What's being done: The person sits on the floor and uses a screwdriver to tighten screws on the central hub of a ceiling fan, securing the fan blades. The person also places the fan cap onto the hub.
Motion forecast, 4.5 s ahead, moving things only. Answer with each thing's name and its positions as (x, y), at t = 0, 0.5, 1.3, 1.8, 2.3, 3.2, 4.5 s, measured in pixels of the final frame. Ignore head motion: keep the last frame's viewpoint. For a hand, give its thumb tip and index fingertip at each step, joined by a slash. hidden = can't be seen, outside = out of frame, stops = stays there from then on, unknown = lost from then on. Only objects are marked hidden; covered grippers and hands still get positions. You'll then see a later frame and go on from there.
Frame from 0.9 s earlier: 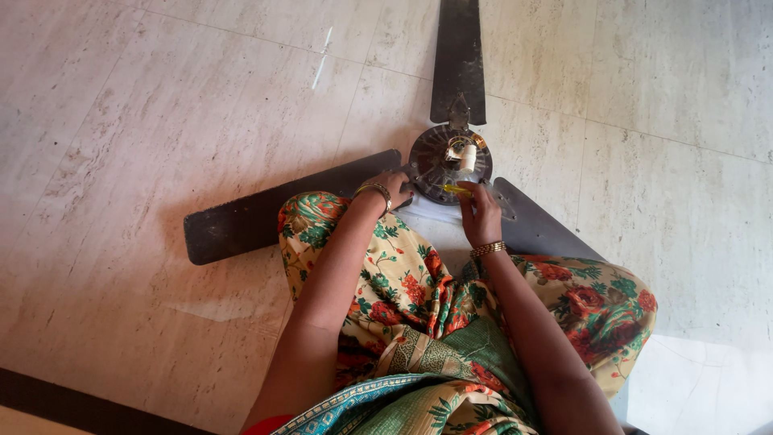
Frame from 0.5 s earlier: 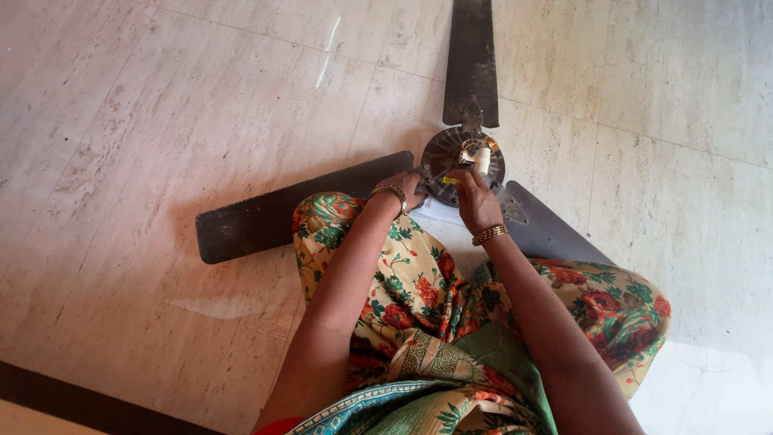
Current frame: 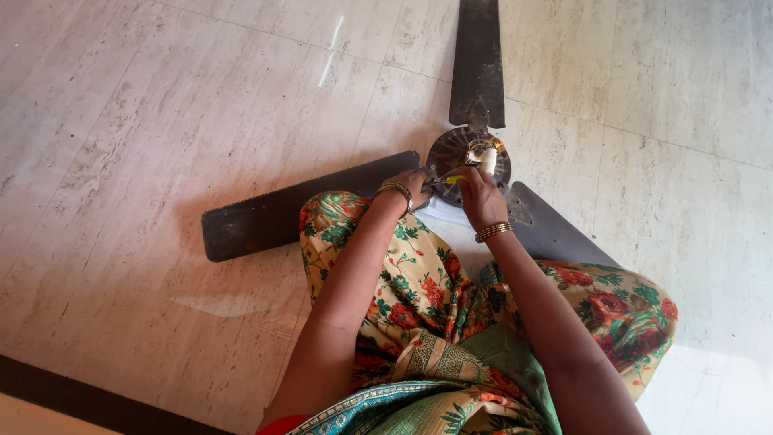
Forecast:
left hand: (431, 193)/(426, 180) (430, 193)/(427, 181) (432, 194)/(427, 179) (432, 194)/(427, 178) (432, 194)/(427, 179) (432, 194)/(427, 180) (418, 182)/(409, 168)
right hand: (461, 180)/(459, 172) (458, 175)/(461, 171) (454, 172)/(460, 168) (450, 173)/(456, 168) (460, 171)/(453, 147) (460, 166)/(459, 155) (440, 186)/(433, 188)

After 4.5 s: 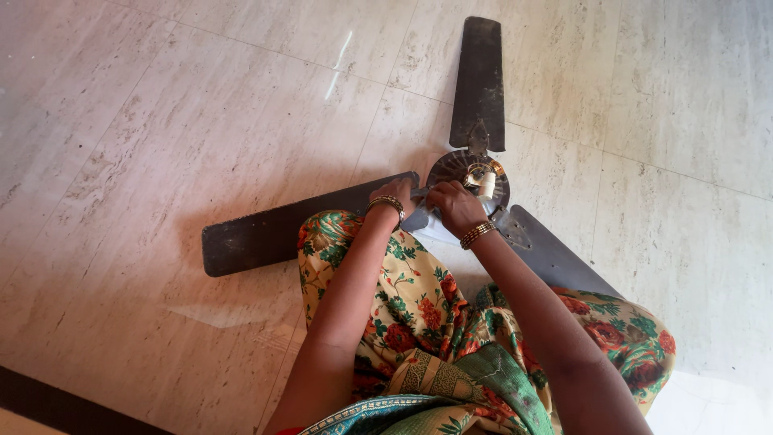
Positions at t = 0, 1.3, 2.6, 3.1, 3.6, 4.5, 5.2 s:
right hand: (439, 204)/(432, 206) (441, 172)/(449, 172) (444, 184)/(448, 181) (446, 180)/(451, 178) (432, 194)/(434, 188) (429, 206)/(428, 203) (452, 187)/(446, 182)

